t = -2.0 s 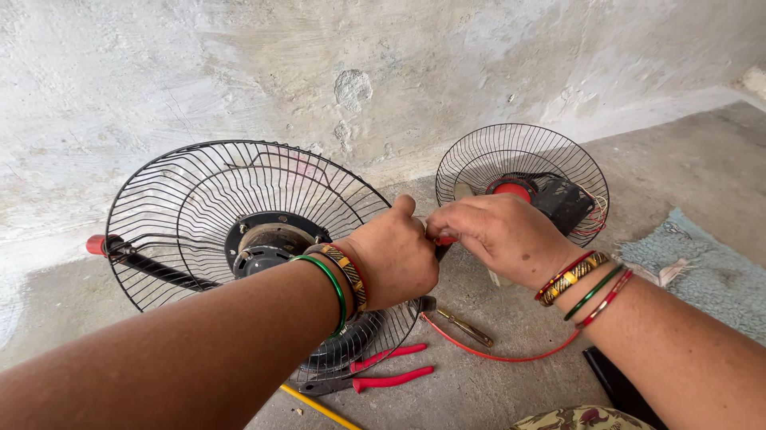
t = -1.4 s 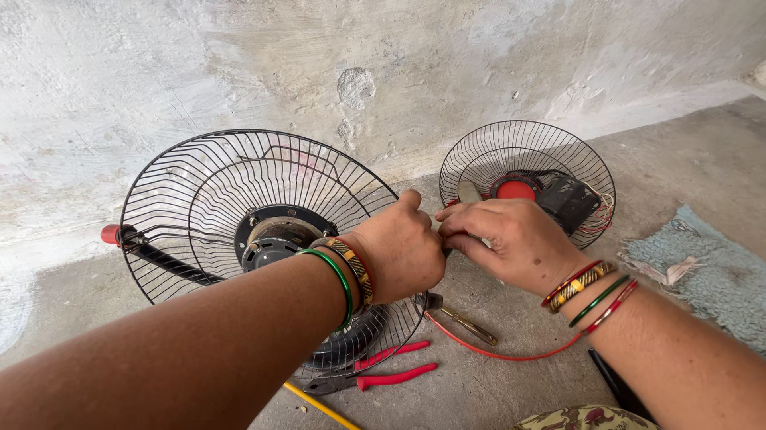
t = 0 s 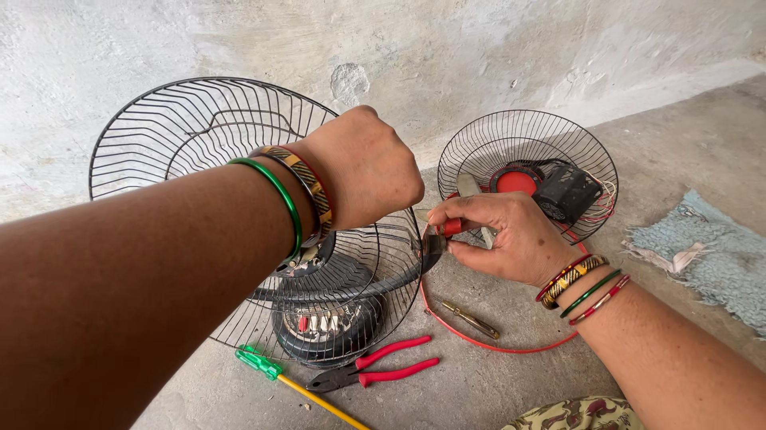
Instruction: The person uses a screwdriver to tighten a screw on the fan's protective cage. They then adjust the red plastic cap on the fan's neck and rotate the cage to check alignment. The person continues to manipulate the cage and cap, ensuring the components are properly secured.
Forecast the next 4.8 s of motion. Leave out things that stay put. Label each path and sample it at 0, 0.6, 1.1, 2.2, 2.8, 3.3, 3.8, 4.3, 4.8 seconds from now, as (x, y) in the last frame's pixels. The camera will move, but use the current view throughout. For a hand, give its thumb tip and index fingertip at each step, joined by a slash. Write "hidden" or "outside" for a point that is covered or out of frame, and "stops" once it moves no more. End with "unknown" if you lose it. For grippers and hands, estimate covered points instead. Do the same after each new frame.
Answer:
black table fan with wire cage: (269, 227) (273, 230) (288, 227) (289, 211) (279, 213) stops
red plastic cap knob: (451, 226) (444, 224) (456, 230) hidden (439, 214) (439, 217) (433, 218) (436, 215) (441, 204)
left hand: (376, 190)/(373, 194) (366, 172)/(366, 178) (393, 173)/(380, 160) (411, 219)/(365, 187) (411, 213)/(365, 186) (411, 213)/(358, 185) (411, 205)/(359, 180) (414, 206)/(368, 182) (412, 218)/(382, 193)
right hand: (455, 246)/(435, 218) (434, 241)/(424, 208) (443, 243)/(444, 206) (432, 226)/(429, 213) (425, 226)/(431, 199) (431, 225)/(430, 203) (434, 228)/(431, 208) (433, 224)/(436, 206) (441, 225)/(431, 218)

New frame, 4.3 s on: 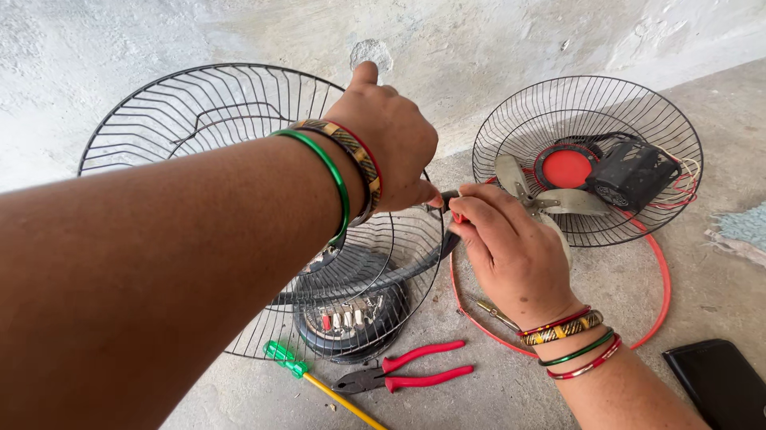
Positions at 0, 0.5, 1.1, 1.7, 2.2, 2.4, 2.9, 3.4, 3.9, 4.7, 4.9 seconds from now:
black table fan with wire cage: (278, 222) (282, 221) (272, 228) (261, 221) (262, 223) (262, 226) (263, 220) (261, 229) (241, 222) (237, 229) (238, 233)
red plastic cap knob: (460, 216) (467, 201) (465, 209) (455, 210) (465, 213) (466, 216) (462, 219) (462, 205) (465, 186) (475, 202) (473, 200)
left hand: (432, 206)/(376, 180) (433, 217)/(397, 189) (430, 229)/(371, 192) (421, 222)/(367, 195) (421, 224)/(361, 195) (418, 225)/(361, 197) (412, 227)/(360, 193) (422, 210)/(371, 188) (422, 202)/(371, 176) (421, 212)/(372, 186) (407, 215)/(368, 184)
right hand: (456, 226)/(458, 205) (467, 225)/(453, 220) (462, 221)/(460, 199) (442, 218)/(440, 200) (449, 222)/(446, 196) (449, 223)/(446, 199) (445, 226)/(444, 203) (447, 204)/(450, 196) (443, 178)/(450, 187) (451, 196)/(452, 205) (447, 196)/(449, 203)

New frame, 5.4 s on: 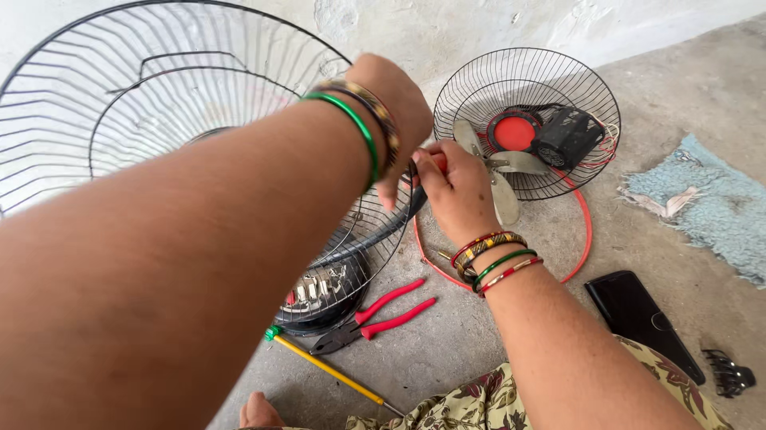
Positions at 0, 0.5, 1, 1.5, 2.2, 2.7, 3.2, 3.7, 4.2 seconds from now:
black table fan with wire cage: (225, 173) (224, 176) (227, 183) (222, 182) (216, 175) (224, 176) (230, 190) (239, 193) (254, 198)
red plastic cap knob: (437, 162) (432, 162) (431, 163) (433, 154) (439, 164) (441, 174) (437, 175) (435, 181) (436, 175)
left hand: (382, 202)/(387, 143) (381, 168)/(376, 165) (386, 175)/(382, 173) (387, 172)/(372, 173) (382, 168)/(370, 165) (384, 193)/(370, 178) (393, 205)/(377, 176) (388, 205)/(390, 166) (232, 129)/(213, 66)
right hand: (418, 155)/(420, 163) (418, 164)/(423, 157) (410, 160)/(416, 154) (426, 156)/(419, 162) (419, 174)/(414, 160) (430, 192)/(417, 175) (431, 191)/(419, 174) (418, 202)/(399, 187) (412, 197)/(399, 171)

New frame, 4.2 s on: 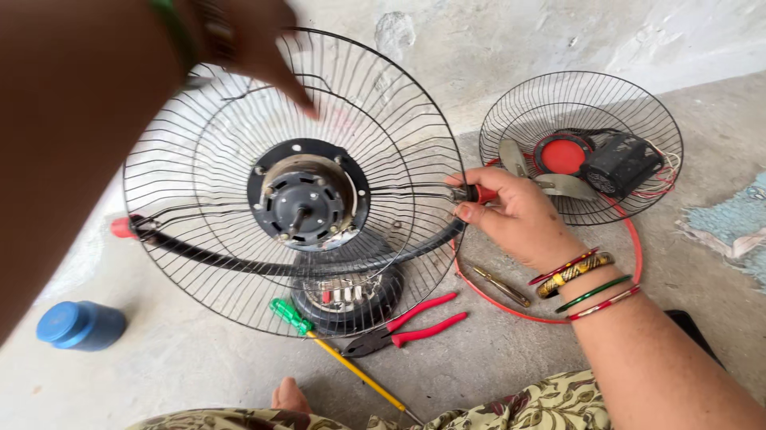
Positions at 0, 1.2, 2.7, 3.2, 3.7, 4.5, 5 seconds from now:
black table fan with wire cage: (306, 197) (308, 169) (300, 157) (298, 166) (295, 162) (311, 166) (313, 156)
red plastic cap knob: (485, 192) (457, 182) (465, 170) (438, 159) (423, 160) (435, 157) (424, 149)
left hand: (296, 131)/(285, 73) (168, 70)/(200, 73) (185, 28)/(196, 63) (207, 80)/(201, 98) (202, 75)/(193, 98) (197, 169)/(162, 113) (177, 156)/(182, 156)
right hand: (459, 212)/(448, 185) (460, 185)/(484, 149) (451, 169)/(472, 142) (449, 161)/(467, 138) (444, 157)/(479, 116) (469, 158)/(483, 132) (468, 152)/(478, 129)

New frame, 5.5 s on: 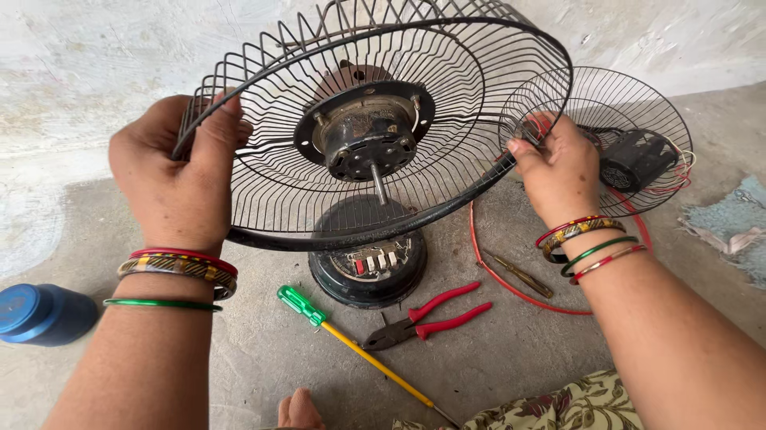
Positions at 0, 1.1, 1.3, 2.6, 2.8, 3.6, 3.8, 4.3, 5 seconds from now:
black table fan with wire cage: (365, 134) (369, 135) (368, 137) (345, 114) (350, 112) (377, 119) (378, 130) (377, 132) (383, 126)
small metal screw: (384, 319) (384, 319) (384, 319) hidden hidden (543, 156) (537, 150) (538, 145) (531, 156)
left hand: (232, 97)/(233, 114) (249, 142)/(213, 125) (232, 181)/(226, 145) (207, 54)/(227, 27) (211, 52)/(226, 24) (180, 45)/(205, 51) (202, 37)/(204, 59) (229, 19)/(199, 62) (228, 16)/(213, 61)
right hand: (513, 143)/(524, 126) (519, 158)/(527, 118) (519, 157)/(538, 107) (370, 321)/(389, 317) (372, 325)/(386, 322) (537, 171)/(532, 168) (527, 167)/(522, 159) (523, 169)/(519, 156) (524, 166)/(517, 163)

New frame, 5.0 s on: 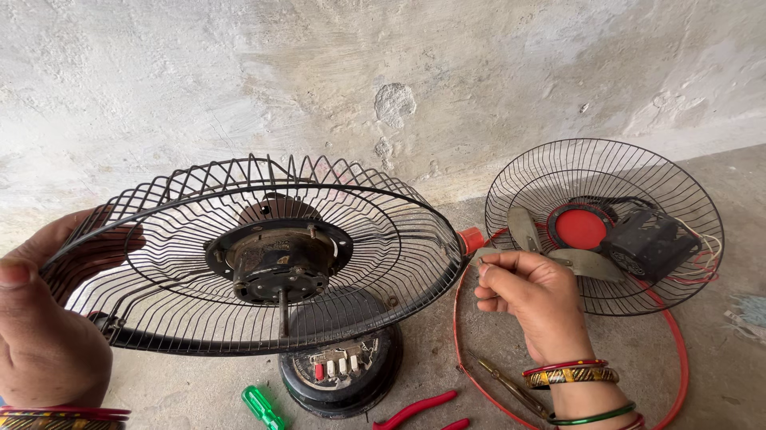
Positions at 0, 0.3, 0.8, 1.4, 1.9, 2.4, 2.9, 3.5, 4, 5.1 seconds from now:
black table fan with wire cage: (279, 260) (281, 260) (279, 262) (278, 259) (270, 263) (240, 269) (198, 275) (100, 289) (108, 294) (173, 287)
small metal screw: (478, 265) (474, 262) (472, 261) (473, 259) (456, 258) (438, 250) (371, 295) (361, 268) (348, 269) hidden
left hand: (3, 253)/(111, 221) (6, 257)/(109, 223) (11, 261)/(101, 226) (8, 260)/(96, 228) (8, 258)/(95, 222) outside/(80, 221) (50, 238)/(91, 209) (65, 254)/(81, 215) (70, 265)/(89, 219) (50, 281)/(79, 225)
right hand: (487, 267)/(482, 261) (484, 267)/(481, 261) (485, 268)/(481, 261) (487, 263)/(483, 256) (481, 271)/(482, 260) (498, 249)/(502, 235) (458, 287)/(464, 275) (467, 265)/(479, 258) (455, 253)/(472, 257) (469, 234)/(476, 165)

